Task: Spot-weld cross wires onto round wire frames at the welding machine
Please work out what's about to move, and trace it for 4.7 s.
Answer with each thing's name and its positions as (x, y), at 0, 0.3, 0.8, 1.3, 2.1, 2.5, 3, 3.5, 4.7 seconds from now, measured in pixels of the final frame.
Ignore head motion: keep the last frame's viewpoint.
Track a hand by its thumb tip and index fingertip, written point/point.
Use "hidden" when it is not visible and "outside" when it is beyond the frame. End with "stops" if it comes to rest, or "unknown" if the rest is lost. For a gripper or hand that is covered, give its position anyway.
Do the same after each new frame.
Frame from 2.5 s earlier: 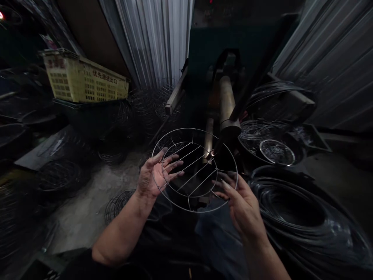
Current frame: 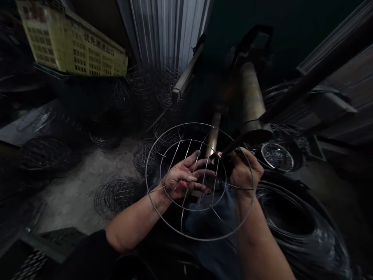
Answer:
round wire rack: (198, 178) (197, 176) (198, 176) (196, 174) (196, 172) (197, 176) (196, 176) (202, 182) (207, 185)
left hand: (196, 180)/(204, 153) (195, 178)/(201, 152) (196, 176)/(202, 151) (197, 160)/(209, 154) (198, 162)/(199, 145) (197, 168)/(200, 148) (198, 174)/(189, 149) (201, 182)/(189, 157) (195, 161)/(221, 175)
right hand: (231, 152)/(235, 150) (230, 149)/(233, 148) (229, 148)/(230, 149) (243, 187)/(248, 180) (229, 148)/(232, 144) (239, 183)/(243, 178) (230, 147)/(233, 144) (223, 142)/(225, 143) (256, 213)/(262, 206)

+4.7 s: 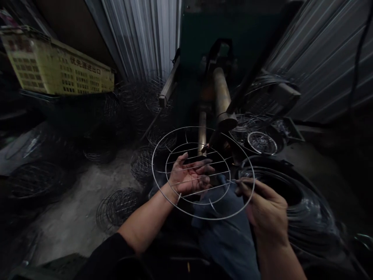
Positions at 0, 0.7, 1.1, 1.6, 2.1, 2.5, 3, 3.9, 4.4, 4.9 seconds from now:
round wire rack: (201, 173) (195, 171) (191, 165) (191, 164) (187, 165) (187, 165) (188, 163) (201, 174) (192, 172) (198, 173)
left hand: (188, 154)/(212, 162) (188, 162)/(199, 152) (183, 157)/(195, 148) (182, 152)/(196, 148) (187, 156)/(186, 142) (188, 155)/(183, 140) (188, 154)/(183, 140) (198, 172)/(196, 148) (193, 172)/(183, 149) (198, 172)/(185, 152)
right hand: (243, 186)/(247, 180) (223, 147)/(226, 146) (217, 140)/(218, 140) (222, 163)/(226, 154) (220, 153)/(224, 149) (217, 143)/(219, 143) (216, 141)/(217, 140) (231, 155)/(233, 156) (214, 141)/(215, 138) (210, 138)/(212, 139)

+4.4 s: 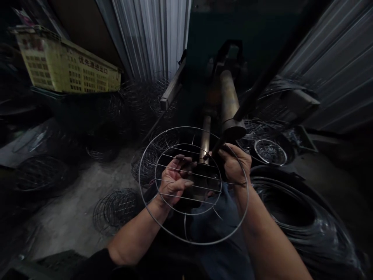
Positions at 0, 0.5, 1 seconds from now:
round wire rack: (191, 182) (197, 183) (199, 180)
left hand: (192, 184)/(183, 157) (197, 185)/(184, 160) (192, 196)/(187, 167)
right hand: (218, 150)/(218, 146) (213, 145)/(216, 146) (237, 184)/(242, 172)

